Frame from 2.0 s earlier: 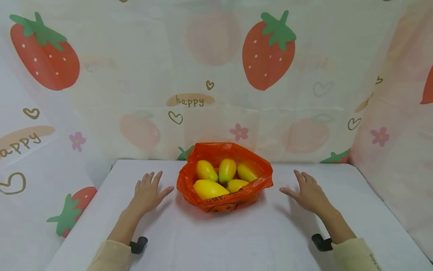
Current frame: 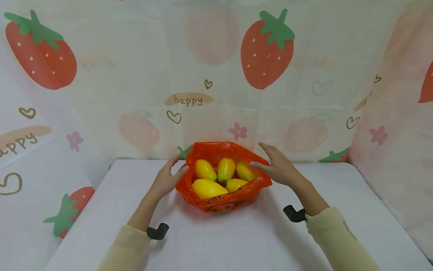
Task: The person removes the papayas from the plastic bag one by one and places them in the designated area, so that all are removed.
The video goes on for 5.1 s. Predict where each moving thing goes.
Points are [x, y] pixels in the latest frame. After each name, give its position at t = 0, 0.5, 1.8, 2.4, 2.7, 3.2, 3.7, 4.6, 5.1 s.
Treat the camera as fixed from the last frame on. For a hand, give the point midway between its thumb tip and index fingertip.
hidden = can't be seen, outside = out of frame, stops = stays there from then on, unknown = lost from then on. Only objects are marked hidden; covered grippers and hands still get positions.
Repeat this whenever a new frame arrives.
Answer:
large yellow papaya: [210, 190] [210, 190] [210, 190] [210, 190] [208, 189] [208, 190] [207, 190] [210, 187] [215, 182]
right hand: [250, 153] [235, 155] [208, 169] [204, 178] [202, 183] [202, 186] [203, 187] [203, 181] [206, 173]

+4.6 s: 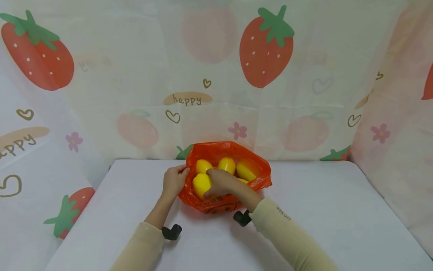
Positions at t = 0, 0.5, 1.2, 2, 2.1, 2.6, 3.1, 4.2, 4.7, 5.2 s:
large yellow papaya: [210, 187] [215, 182] [220, 172] [238, 157] [241, 155] [254, 147] [265, 144] [290, 151] [292, 160] [290, 168]
right hand: [203, 181] [206, 173] [210, 163] [227, 147] [230, 144] [243, 139] [254, 137] [277, 142] [280, 150] [277, 158]

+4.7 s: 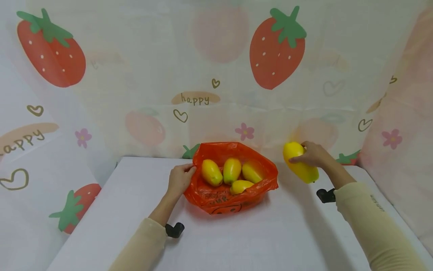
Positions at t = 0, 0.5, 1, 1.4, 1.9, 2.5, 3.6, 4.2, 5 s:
large yellow papaya: [300, 163] [297, 171] [298, 176] [298, 177] stops
right hand: [287, 153] [284, 161] [284, 167] unknown

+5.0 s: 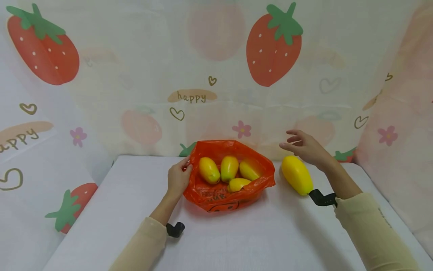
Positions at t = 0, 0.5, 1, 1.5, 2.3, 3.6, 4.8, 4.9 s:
right hand: [275, 138] [268, 136] [261, 136] [260, 138] [254, 140] [225, 143] [206, 157] [206, 158]

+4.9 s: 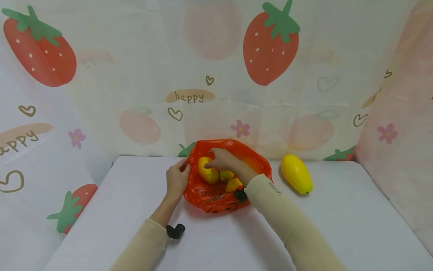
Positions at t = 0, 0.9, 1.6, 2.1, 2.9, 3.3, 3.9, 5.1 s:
small yellow papaya: [208, 170] [209, 170] [207, 170] [210, 165] [211, 160] [213, 158] [219, 155] [227, 149]
right hand: [205, 158] [202, 162] [200, 164] [203, 158] [206, 153] [208, 152] [212, 149] [222, 143]

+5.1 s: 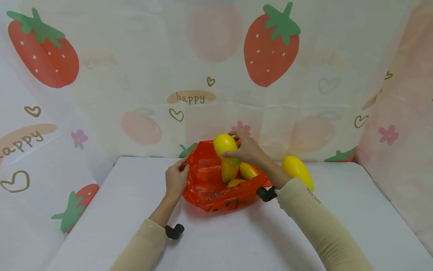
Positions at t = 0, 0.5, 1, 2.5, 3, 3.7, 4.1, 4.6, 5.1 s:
small yellow papaya: [227, 150] [235, 145] [243, 142] [286, 139] [304, 142] [316, 152] [321, 159] [320, 167] [317, 174]
right hand: [222, 144] [229, 139] [237, 137] [277, 132] [294, 136] [307, 144] [312, 151] [311, 158] [309, 164]

